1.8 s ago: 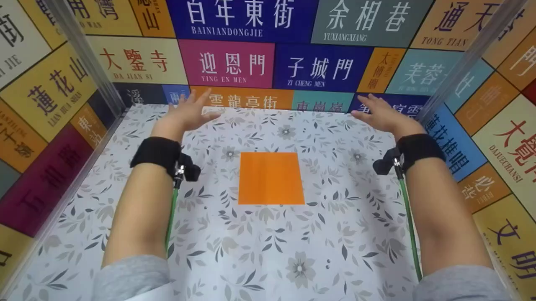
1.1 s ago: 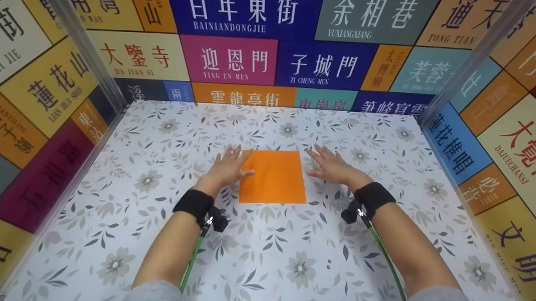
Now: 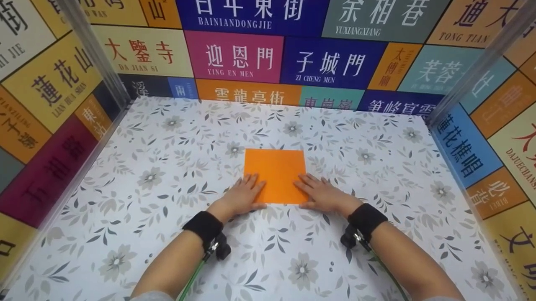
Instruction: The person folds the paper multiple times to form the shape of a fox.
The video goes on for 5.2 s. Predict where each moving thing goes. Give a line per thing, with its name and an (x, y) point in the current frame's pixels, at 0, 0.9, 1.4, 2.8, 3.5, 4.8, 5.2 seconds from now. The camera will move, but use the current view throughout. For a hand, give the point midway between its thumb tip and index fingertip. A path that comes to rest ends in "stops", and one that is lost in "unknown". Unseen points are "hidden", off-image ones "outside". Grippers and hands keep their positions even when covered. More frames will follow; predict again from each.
orange origami paper: (276, 176) (276, 176) (278, 180) (283, 188) stops
left hand: (272, 189) (273, 189) (264, 172) (261, 169) unknown

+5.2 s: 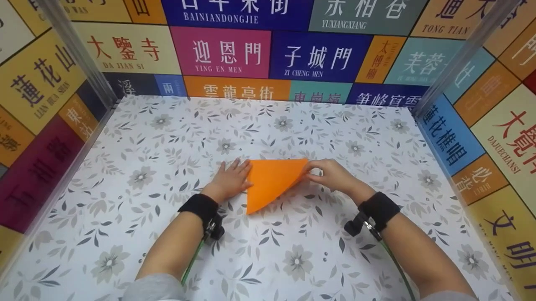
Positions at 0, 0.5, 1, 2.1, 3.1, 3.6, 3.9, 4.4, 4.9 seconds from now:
right hand: (309, 173) (296, 160) (273, 152) (268, 160) stops

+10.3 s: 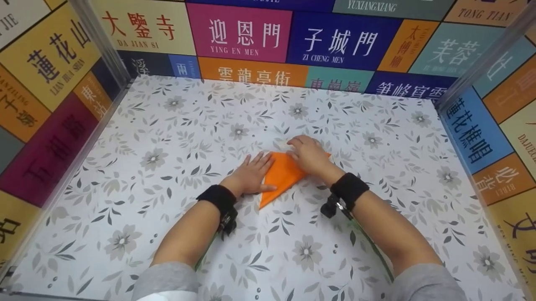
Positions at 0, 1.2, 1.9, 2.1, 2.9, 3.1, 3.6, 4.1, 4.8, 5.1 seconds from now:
right hand: (293, 145) (289, 172) (289, 173) (289, 174) (292, 173) (294, 173) (295, 173) (299, 170) (311, 167) (314, 166)

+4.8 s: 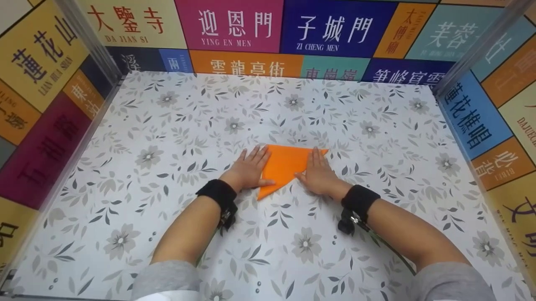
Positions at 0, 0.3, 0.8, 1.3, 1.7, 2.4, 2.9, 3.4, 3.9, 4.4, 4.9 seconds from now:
right hand: (308, 159) (311, 158) (313, 157) (300, 164) (289, 172) (299, 156) (300, 153) (299, 152) (298, 163) (293, 174) (286, 197)

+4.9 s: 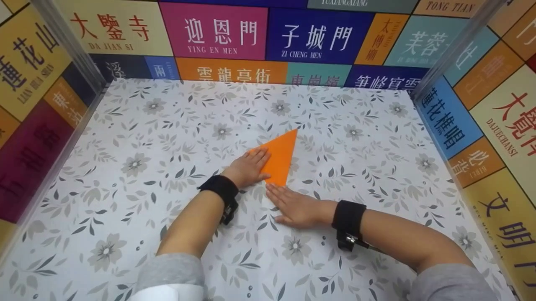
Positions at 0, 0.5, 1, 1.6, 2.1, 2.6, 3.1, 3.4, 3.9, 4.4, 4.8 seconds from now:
right hand: (275, 200) (284, 192) (290, 157) (292, 143) (294, 142) unknown

